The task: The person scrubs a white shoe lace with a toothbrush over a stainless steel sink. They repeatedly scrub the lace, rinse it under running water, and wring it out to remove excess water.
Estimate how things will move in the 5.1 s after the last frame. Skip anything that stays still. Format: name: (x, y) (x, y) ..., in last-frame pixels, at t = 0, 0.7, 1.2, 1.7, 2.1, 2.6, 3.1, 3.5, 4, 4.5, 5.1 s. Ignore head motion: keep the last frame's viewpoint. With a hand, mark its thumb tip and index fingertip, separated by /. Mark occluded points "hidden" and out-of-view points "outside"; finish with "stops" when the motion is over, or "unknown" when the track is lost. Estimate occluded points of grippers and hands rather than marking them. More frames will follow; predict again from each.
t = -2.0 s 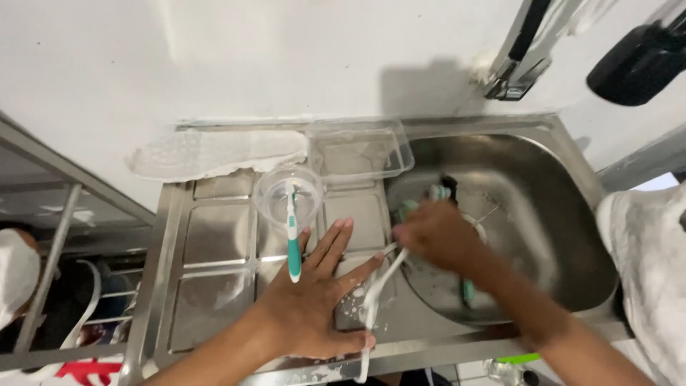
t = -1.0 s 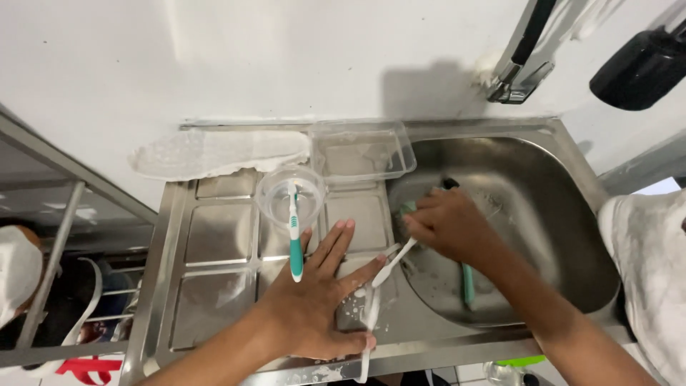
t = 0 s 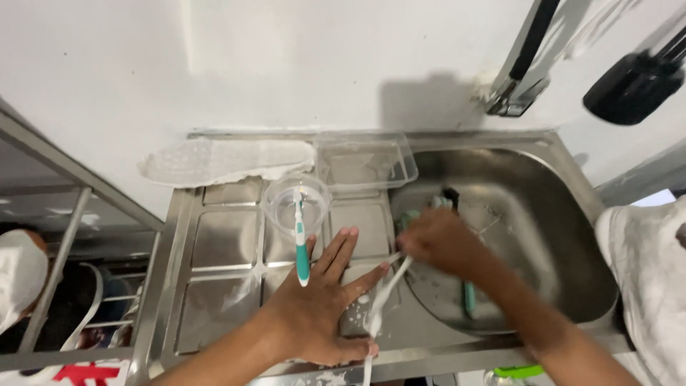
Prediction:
white and lime green toothbrush: (407, 262) (405, 271) (414, 261) (413, 263) (407, 266) (406, 269) (413, 262) (415, 264) (417, 263) (417, 261) (430, 277)
left hand: (377, 352)/(387, 265) (378, 352)/(387, 265) (379, 351)/(388, 265) (378, 352)/(389, 265) (379, 352)/(388, 263) (383, 336)/(387, 298) (379, 341)/(386, 293) (376, 348)/(385, 294) (376, 348)/(385, 293) (376, 351)/(385, 294) (372, 353)/(382, 292)
right hand: (401, 235)/(408, 251) (399, 246)/(398, 253) (404, 239)/(425, 255) (408, 233)/(427, 256) (401, 244)/(414, 255) (402, 245)/(427, 261) (410, 239)/(434, 255) (411, 239)/(426, 255) (414, 238)/(427, 248) (415, 235)/(432, 248) (430, 254)/(452, 284)

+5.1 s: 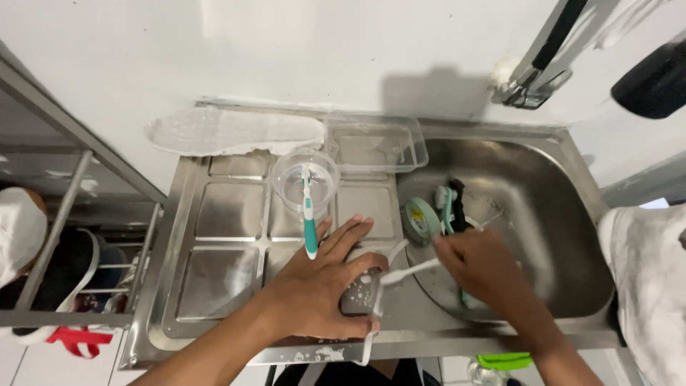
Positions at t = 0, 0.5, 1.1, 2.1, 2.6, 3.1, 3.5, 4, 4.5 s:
white and lime green toothbrush: (432, 263) (434, 266) (424, 276) (439, 277) (435, 275) (420, 278) (431, 279) (435, 270) (437, 269)
right hand: (434, 241)/(453, 271) (439, 243)/(456, 261) (430, 259)/(432, 269) (447, 255)/(461, 270) (443, 253)/(452, 271) (429, 257)/(430, 269) (441, 268)/(443, 276) (444, 252)/(455, 268) (443, 246)/(460, 269)

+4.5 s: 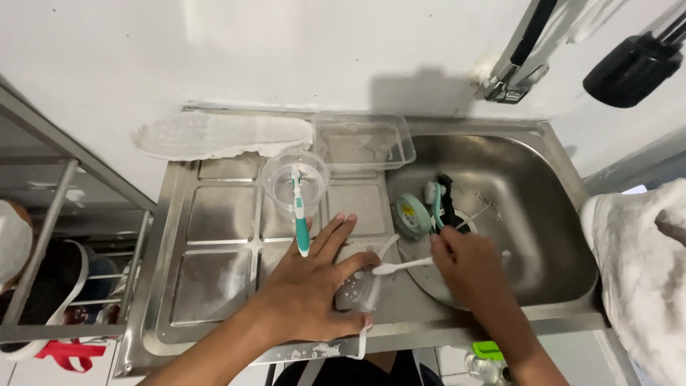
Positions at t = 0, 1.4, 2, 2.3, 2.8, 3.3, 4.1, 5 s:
white and lime green toothbrush: (428, 262) (402, 248) (397, 259) (401, 260) (405, 248) (406, 245) (416, 239) (410, 249)
right hand: (433, 240)/(450, 261) (399, 221)/(409, 233) (393, 234)/(413, 244) (397, 236)/(416, 246) (406, 225)/(414, 236) (407, 218)/(416, 235) (418, 214)/(430, 228) (409, 223)/(419, 237)

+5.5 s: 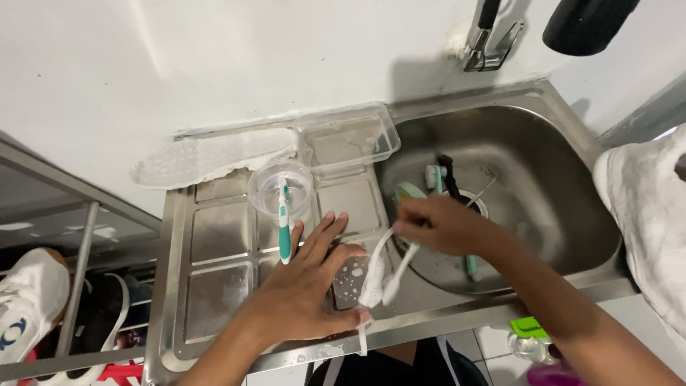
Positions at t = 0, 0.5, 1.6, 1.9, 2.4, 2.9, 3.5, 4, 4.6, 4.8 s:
white shoelace: (371, 287) (358, 282) (363, 282) (362, 285) (353, 277) (357, 280) (360, 288) (365, 295) stops
white and lime green toothbrush: (412, 251) (410, 262) (428, 254) (429, 248) (418, 252) (422, 253) (410, 253) (405, 240) (395, 257) (409, 231)
left hand: (369, 318)/(366, 263) (352, 296)/(339, 292) (365, 292)/(377, 292) (360, 296)/(375, 262) (354, 296)/(369, 266) (347, 304)/(370, 275) (352, 298)/(378, 259) (360, 310)/(379, 257) (362, 318)/(378, 252) (361, 317)/(377, 249)
right hand: (399, 228)/(409, 237) (391, 229)/(399, 241) (400, 217)/(399, 217) (401, 214)/(403, 213) (394, 219)/(399, 219) (395, 221)/(400, 222) (388, 225)/(395, 224) (397, 215)/(417, 229) (386, 228)/(400, 248) (404, 206)/(420, 225)

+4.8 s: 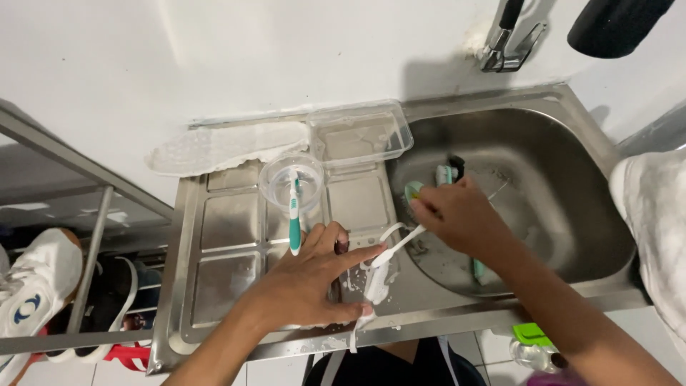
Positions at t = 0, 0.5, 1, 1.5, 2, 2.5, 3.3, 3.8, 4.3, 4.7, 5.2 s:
white shoelace: (373, 287) (374, 291) (374, 280) (374, 290) (374, 286) (373, 288) (371, 281) (372, 281) (373, 281) (344, 275) (342, 272)
white and lime green toothbrush: (419, 229) (412, 239) (404, 255) (412, 242) (420, 226) (409, 242) (404, 252) (406, 254) (431, 209) (404, 214) (411, 210)
left hand: (369, 312)/(387, 245) (370, 314)/(386, 248) (370, 315)/(386, 248) (370, 315)/(385, 248) (369, 313)/(385, 245) (371, 311)/(386, 245) (368, 315)/(385, 246) (368, 315)/(384, 245) (362, 308)/(378, 246) (348, 269)/(339, 264) (348, 269)/(347, 255)
right hand: (415, 205)/(431, 224) (407, 212)/(419, 230) (399, 227)/(407, 247) (406, 216)/(415, 232) (416, 200)/(429, 219) (400, 216)/(411, 234) (397, 225)/(408, 242) (398, 228)/(406, 243) (430, 184)/(453, 201) (408, 243)/(410, 240) (407, 239)/(402, 241)

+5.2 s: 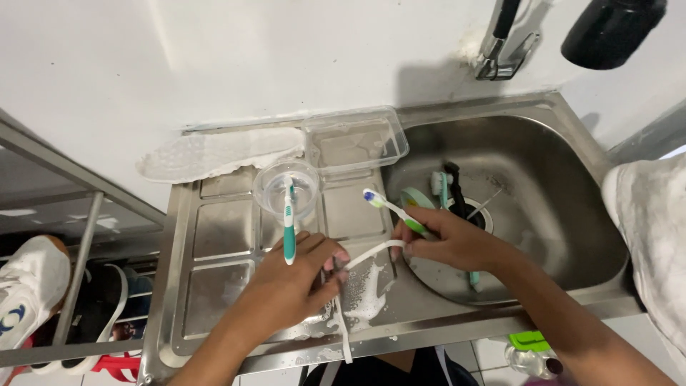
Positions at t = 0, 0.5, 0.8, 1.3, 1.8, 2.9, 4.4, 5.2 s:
white shoelace: (337, 281) (381, 290) (378, 289) (370, 290) (366, 294) (365, 296) stops
white and lime green toothbrush: (405, 218) (394, 222) (388, 224) (375, 232) (409, 247) (401, 263) (400, 276) (404, 269)
left hand: (342, 278)/(341, 264) (381, 279)/(379, 278) (377, 289)/(381, 287) (365, 302)/(383, 275) (364, 312)/(379, 258) (366, 319)/(380, 257) (366, 322)/(380, 253) (370, 324)/(381, 253)
right hand: (402, 247)/(396, 249) (399, 250)/(397, 253) (392, 246)/(392, 249) (381, 243)/(392, 246) (405, 229)/(429, 248) (396, 241)/(409, 259) (402, 250)/(414, 257) (407, 244)/(415, 251)

